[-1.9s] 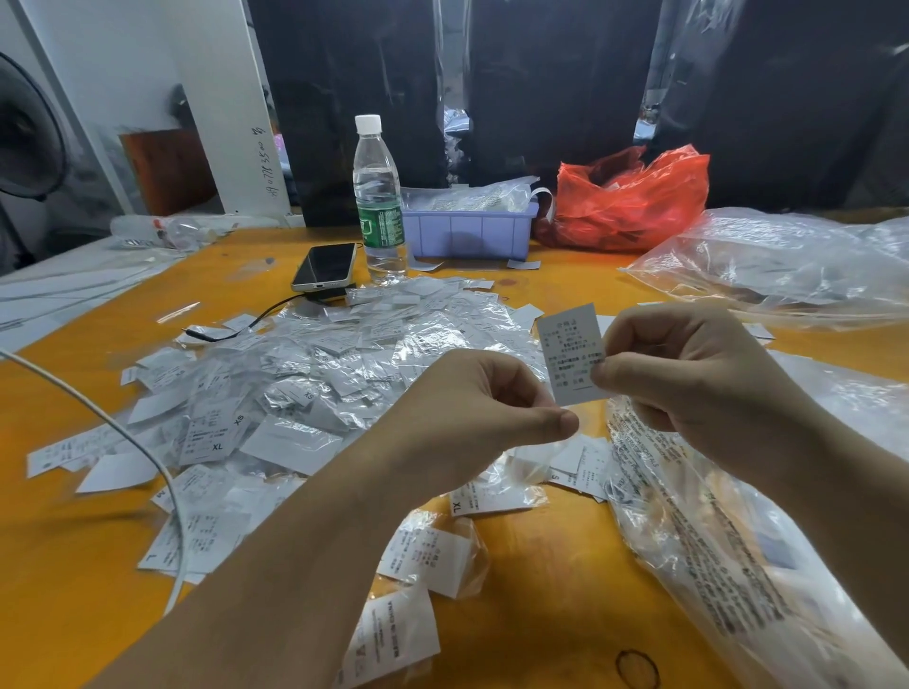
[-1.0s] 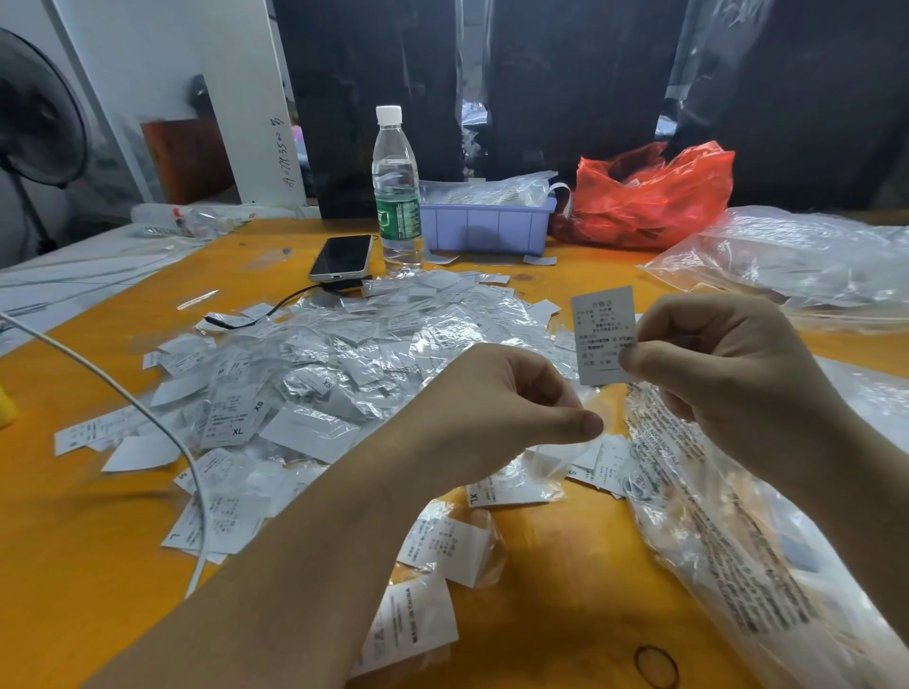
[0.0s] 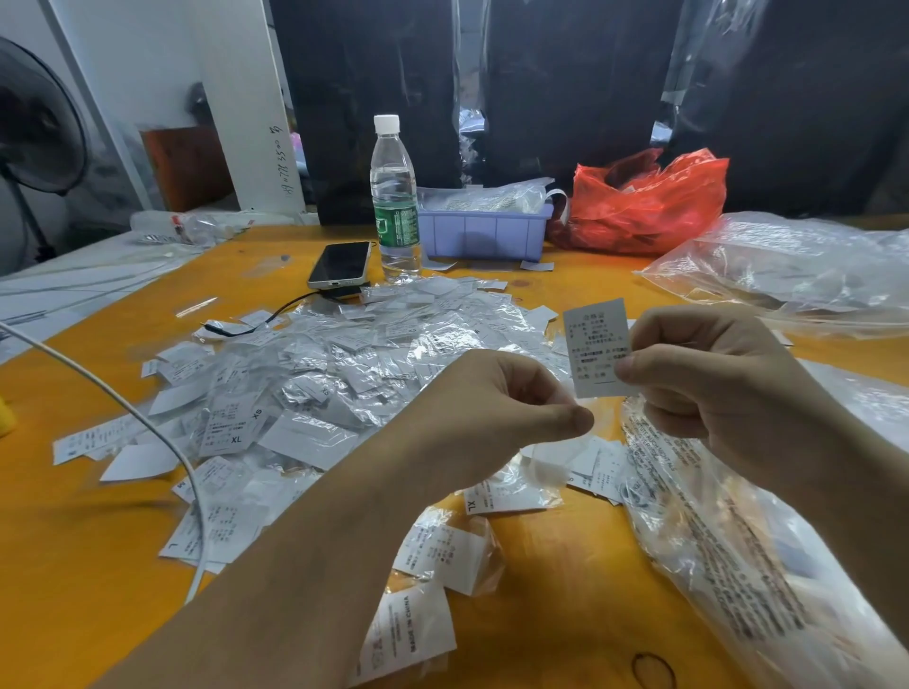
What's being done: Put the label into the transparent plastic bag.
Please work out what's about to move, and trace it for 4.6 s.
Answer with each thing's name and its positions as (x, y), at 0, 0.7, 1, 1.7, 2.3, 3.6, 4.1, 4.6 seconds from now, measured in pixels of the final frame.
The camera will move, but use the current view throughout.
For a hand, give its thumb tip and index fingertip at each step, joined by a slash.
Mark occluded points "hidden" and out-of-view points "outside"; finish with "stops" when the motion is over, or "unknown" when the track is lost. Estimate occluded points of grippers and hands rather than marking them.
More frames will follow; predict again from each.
white printed M label: (598, 348) (599, 350) (606, 344) (600, 350) (600, 348) (603, 345) (615, 335) (598, 353)
left hand: (586, 420)/(566, 427) (589, 419)/(558, 429) (591, 419)/(557, 422) (590, 425)/(564, 426) (592, 418)/(582, 426) (600, 410)/(579, 413) (603, 416)/(568, 413) (600, 427)/(567, 419)
right hand: (618, 374)/(644, 394) (622, 375)/(657, 391) (617, 390)/(663, 379) (621, 370)/(632, 389) (625, 372)/(634, 389) (607, 388)/(574, 391) (614, 380)/(584, 375) (603, 398)/(568, 397)

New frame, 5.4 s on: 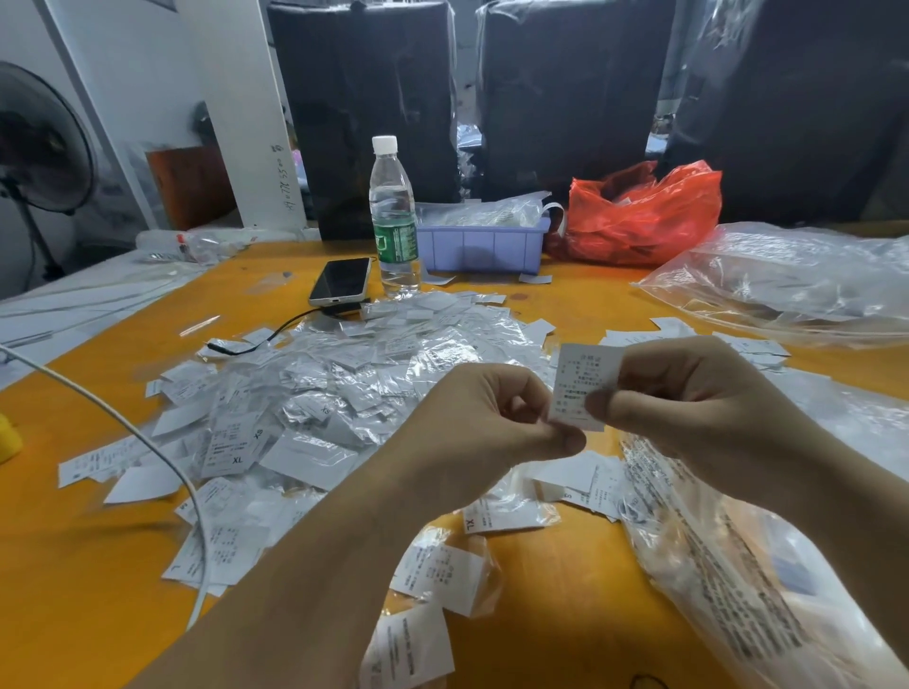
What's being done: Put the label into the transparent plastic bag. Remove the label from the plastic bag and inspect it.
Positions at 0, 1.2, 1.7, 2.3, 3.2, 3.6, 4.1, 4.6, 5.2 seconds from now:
white printed M label: (582, 385) (558, 405) (536, 443) (513, 467) (477, 504) stops
small clear plastic bag: (543, 469) (545, 444) (531, 454) (520, 470) (504, 495) stops
white printed XS label: hidden hidden hidden hidden (562, 383) (539, 383) (558, 375) (544, 377) (551, 374)
small clear plastic bag: hidden hidden hidden hidden hidden hidden (597, 420) (568, 412) (552, 412)
left hand: (577, 445)/(554, 437) (573, 408)/(575, 409) (581, 403)/(573, 419) (472, 372)/(463, 353) (507, 349)/(510, 379) (530, 378)/(532, 387) (556, 393)/(579, 409) (557, 397)/(538, 415) (563, 388)/(551, 407)
right hand: (582, 405)/(563, 404) (599, 385)/(580, 381) (578, 409)/(564, 413) (564, 434)/(565, 443) (563, 390)/(572, 421) (548, 448)/(528, 402) (607, 444)/(557, 392) (548, 418)/(543, 427) (544, 446)/(559, 461)

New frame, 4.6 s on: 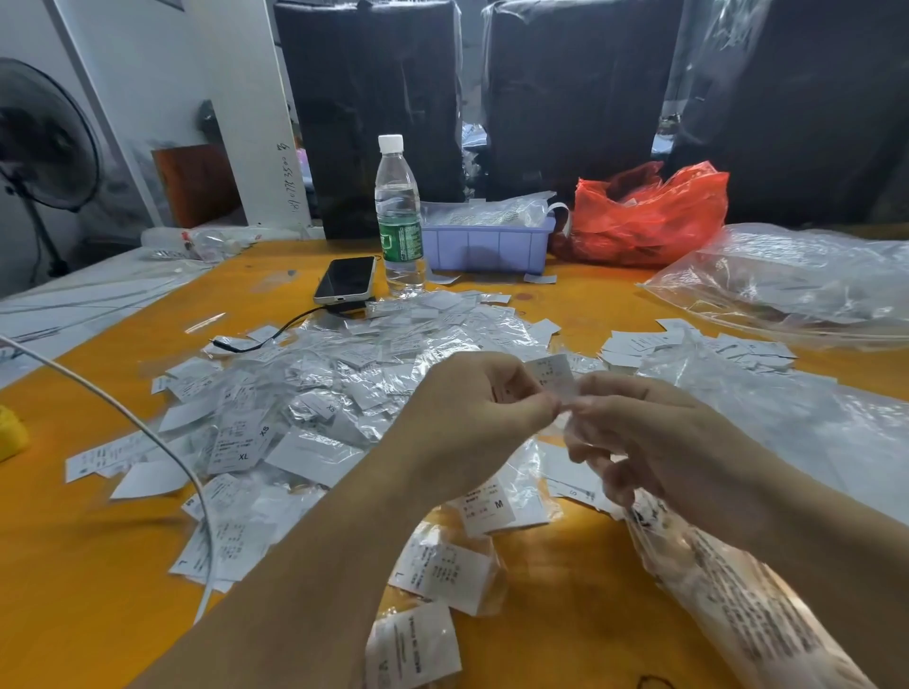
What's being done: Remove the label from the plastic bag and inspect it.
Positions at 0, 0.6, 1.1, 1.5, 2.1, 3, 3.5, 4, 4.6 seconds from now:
white printed XS label: (551, 376) (559, 374) (575, 367) (588, 362) (607, 355) (596, 375) (597, 395) (595, 389) (630, 374)
small clear plastic bag: (575, 412) (560, 412) (569, 384) (572, 387) (545, 385) (547, 402) hidden hidden hidden
left hand: (564, 397)/(546, 415) (571, 388)/(559, 407) (583, 403)/(569, 416) (571, 407)/(565, 414) (538, 408)/(532, 398) (542, 378)/(545, 394) (549, 386)/(554, 403) (561, 395)/(569, 414) (552, 383)/(548, 404)
right hand: (555, 418)/(550, 427) (552, 446)/(567, 461) (574, 401)/(577, 361) (588, 370)/(574, 376) (614, 365)/(631, 363) (595, 385)/(614, 377) (609, 399)/(600, 393) (597, 389)/(601, 384) (644, 378)/(639, 371)

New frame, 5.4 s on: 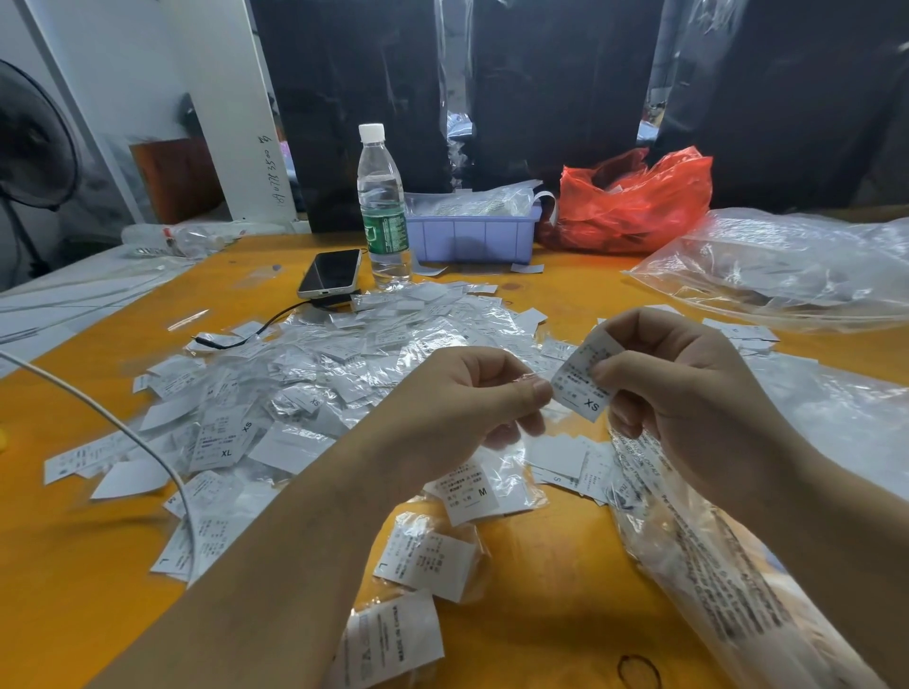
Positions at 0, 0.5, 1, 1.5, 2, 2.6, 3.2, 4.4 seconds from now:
white printed XS label: (588, 374) (575, 366) (565, 377) (573, 367) (571, 370) (548, 376) (513, 416) (561, 392)
small clear plastic bag: hidden hidden hidden hidden hidden hidden (513, 433) (552, 399)
left hand: (550, 387)/(549, 406) (551, 398)/(555, 401) (545, 405)/(540, 402) (555, 428)/(556, 400) (557, 424)/(567, 403) (547, 414)/(544, 400) (554, 404)/(545, 397) (553, 394)/(552, 414)
right hand: (597, 378)/(588, 366) (580, 353)/(593, 359) (562, 394)/(556, 381) (575, 368)/(576, 374) (561, 382)/(573, 379) (559, 375)/(562, 378) (551, 391)/(535, 390) (553, 380)/(549, 393)

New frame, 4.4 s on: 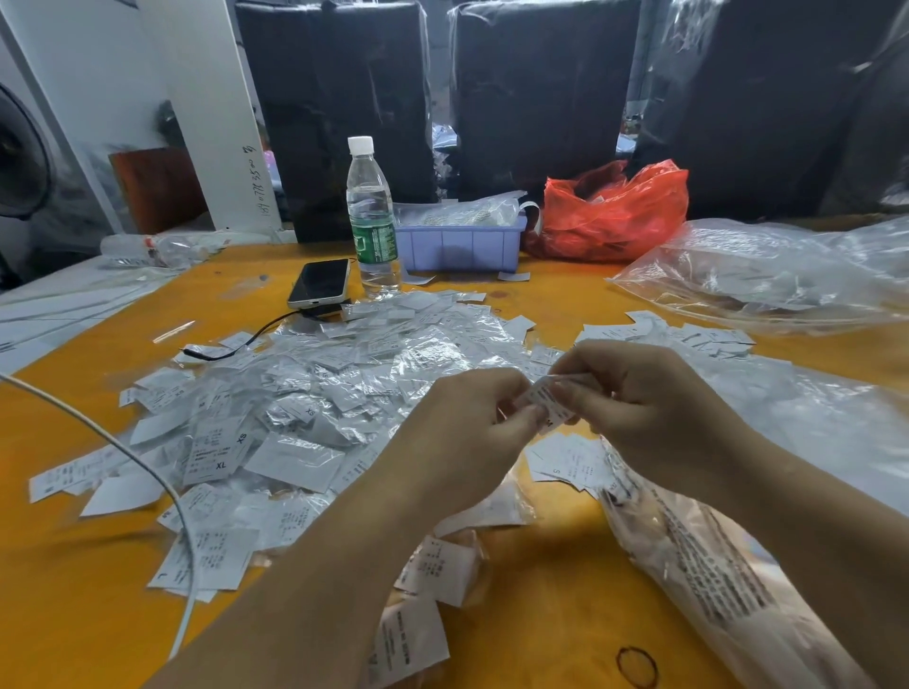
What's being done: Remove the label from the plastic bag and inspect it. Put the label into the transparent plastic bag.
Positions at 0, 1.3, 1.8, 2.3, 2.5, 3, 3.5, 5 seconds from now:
white printed XS label: (554, 396) (563, 418) (564, 421) (576, 428) (577, 430) (579, 437) (580, 431) (454, 480)
small clear plastic bag: (545, 403) (558, 426) (559, 428) (573, 437) (576, 439) (577, 446) (577, 440) (494, 474)
large clear plastic bag with printed warning: (717, 547) (792, 536) (787, 536) (814, 541) (811, 532) (806, 534) (807, 548) (726, 538)
left hand: (547, 399)/(546, 418) (548, 411)/(560, 422) (549, 412)/(562, 421) (557, 426)/(572, 433) (559, 428)/(571, 437) (564, 432)/(572, 444) (565, 425)/(576, 437) (509, 357)/(510, 382)
right hand: (546, 385)/(542, 398) (706, 510)/(710, 520) (754, 508)/(733, 521) (719, 521)/(719, 543) (727, 519)/(739, 533) (707, 537)/(687, 507) (741, 476)/(749, 503) (567, 403)/(560, 400)

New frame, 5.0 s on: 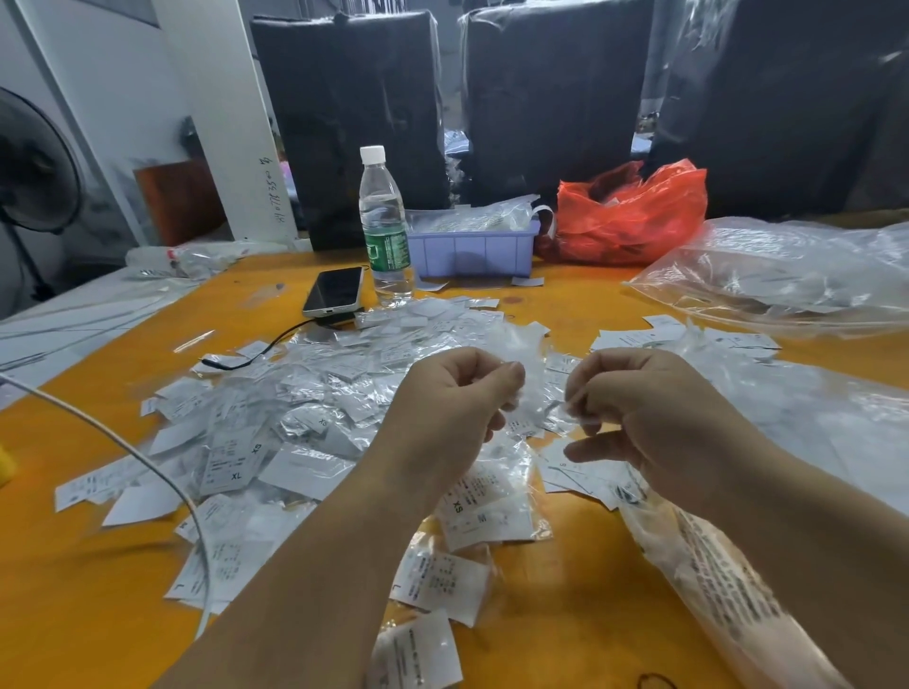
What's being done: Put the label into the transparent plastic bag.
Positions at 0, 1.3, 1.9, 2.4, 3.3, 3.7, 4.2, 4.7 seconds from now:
white printed label: hidden hidden hidden (625, 327) (590, 361) (597, 371) (591, 377) (625, 353)
small clear plastic bag: (518, 362) (589, 381) (561, 396) (572, 393) hidden hidden hidden (568, 394)
left hand: (521, 366)/(522, 392) (591, 408)/(584, 430) (551, 393)/(569, 419) (548, 402)/(571, 432) (551, 388)/(560, 414) (561, 395)/(561, 412) (578, 417)/(564, 427) (587, 422)/(561, 423)
right hand: (582, 413)/(574, 411) (613, 353)/(617, 381) (559, 405)/(552, 411) (616, 346)/(615, 327) (580, 398)/(574, 372) (579, 403)/(578, 394) (581, 402)/(560, 396) (626, 383)/(620, 377)

